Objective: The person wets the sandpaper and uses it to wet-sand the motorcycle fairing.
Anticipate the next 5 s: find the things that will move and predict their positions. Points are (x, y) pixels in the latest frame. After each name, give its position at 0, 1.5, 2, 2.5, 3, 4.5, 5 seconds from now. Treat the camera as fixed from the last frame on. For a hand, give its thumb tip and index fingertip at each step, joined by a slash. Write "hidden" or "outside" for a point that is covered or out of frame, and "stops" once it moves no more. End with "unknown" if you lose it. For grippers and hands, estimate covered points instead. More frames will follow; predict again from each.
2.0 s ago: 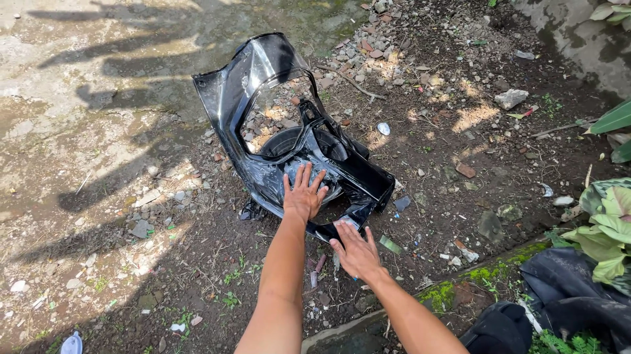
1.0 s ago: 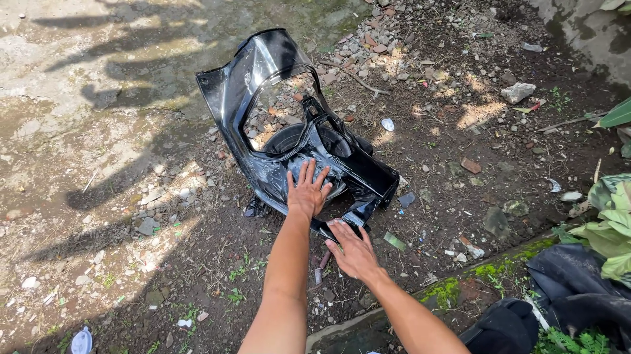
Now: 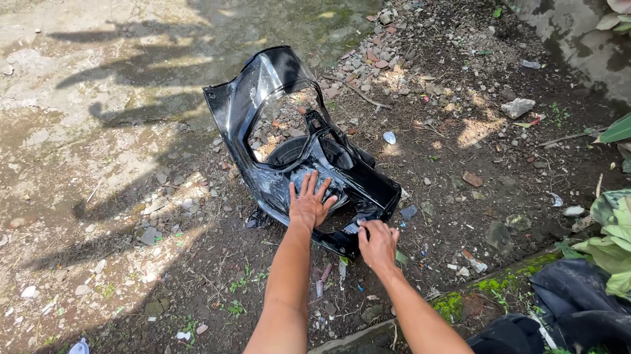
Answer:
black motorcycle fairing: (299, 159) (288, 147) (245, 122) (230, 155) (230, 165) (231, 186) (247, 179)
small reddish piece of sandpaper: (361, 226) (398, 183) (361, 143) (329, 154) hidden hidden hidden
left hand: (336, 196)/(329, 179) (346, 183)/(309, 126) (306, 152)/(252, 103) (287, 173)/(240, 147) (283, 177)/(248, 162) (303, 184)/(275, 153) (318, 187)/(290, 150)
right hand: (362, 229)/(360, 228) (399, 178)/(398, 176) (365, 138)/(366, 133) (330, 149)/(328, 147) (324, 221)/(321, 221) (331, 222)/(330, 219) (349, 227)/(346, 224)

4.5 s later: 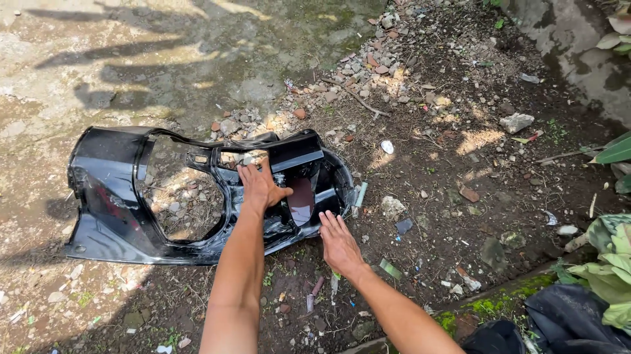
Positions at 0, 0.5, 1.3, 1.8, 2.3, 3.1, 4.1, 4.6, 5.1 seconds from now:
black motorcycle fairing: (217, 195) (234, 189) (249, 208) (248, 207) (248, 208) (248, 208) (246, 209) (246, 210) (256, 209)
left hand: (294, 195)/(265, 161) (310, 199)/(282, 159) (325, 224)/(294, 173) (318, 214)/(291, 185) (318, 239)/(293, 193) (321, 238)/(292, 191) (323, 237)/(299, 173) stops
right hand: (322, 236)/(321, 233) (341, 243)/(338, 240) (350, 222)/(347, 219) (359, 217)/(357, 213) (355, 231)/(352, 205) (347, 231)/(347, 202) (333, 242)/(339, 214) (333, 247)/(338, 217) (336, 239)/(345, 211)

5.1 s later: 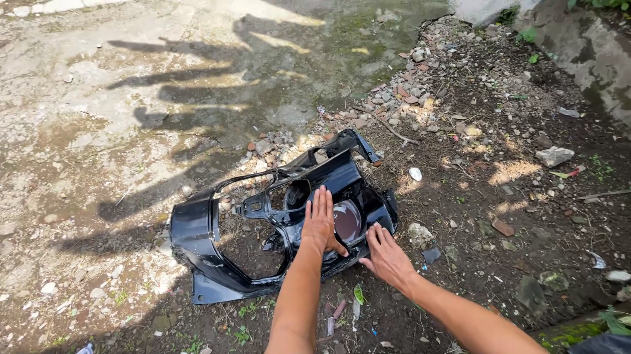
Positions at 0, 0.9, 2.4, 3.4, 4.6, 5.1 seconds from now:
right hand: (360, 260)/(370, 232) (359, 248)/(366, 222) (356, 250)/(364, 225) (353, 249)/(363, 224) (349, 253)/(360, 225) (345, 259)/(357, 234)

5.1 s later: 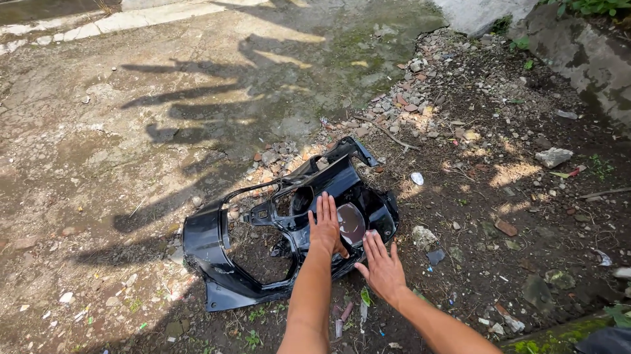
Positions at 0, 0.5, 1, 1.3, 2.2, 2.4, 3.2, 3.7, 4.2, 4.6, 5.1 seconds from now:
small reddish piece of sandpaper: hidden hidden hidden hidden (379, 228) (379, 227) (377, 220) (375, 216) (376, 214) (380, 226) (379, 225)
right hand: (355, 262)/(366, 237) (360, 255)/(371, 230) (361, 249)/(372, 226) (362, 247)/(372, 224) (362, 255)/(372, 231) (364, 251)/(372, 227) (361, 247)/(371, 225) (362, 242)/(370, 221) (361, 242)/(371, 219) (362, 256)/(374, 231) (362, 253)/(373, 229)

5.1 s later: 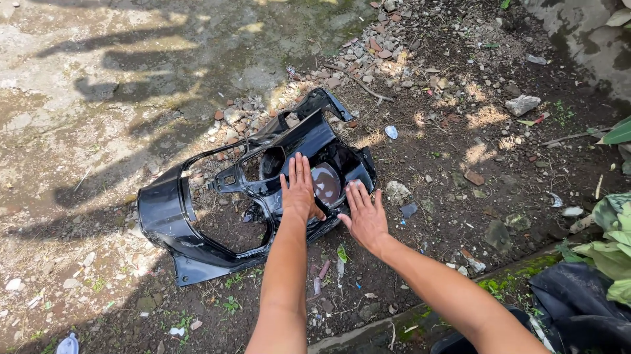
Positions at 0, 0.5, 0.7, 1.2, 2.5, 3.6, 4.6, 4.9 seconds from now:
small reddish piece of sandpaper: (354, 185) (353, 177) (356, 185) hidden (354, 171) stops
right hand: (337, 214)/(347, 189) (337, 207)/(347, 183) (339, 214)/(349, 189) (342, 210)/(350, 186) (348, 196)/(349, 176) (347, 196)/(356, 177) (351, 205)/(357, 183) (349, 196)/(355, 176)

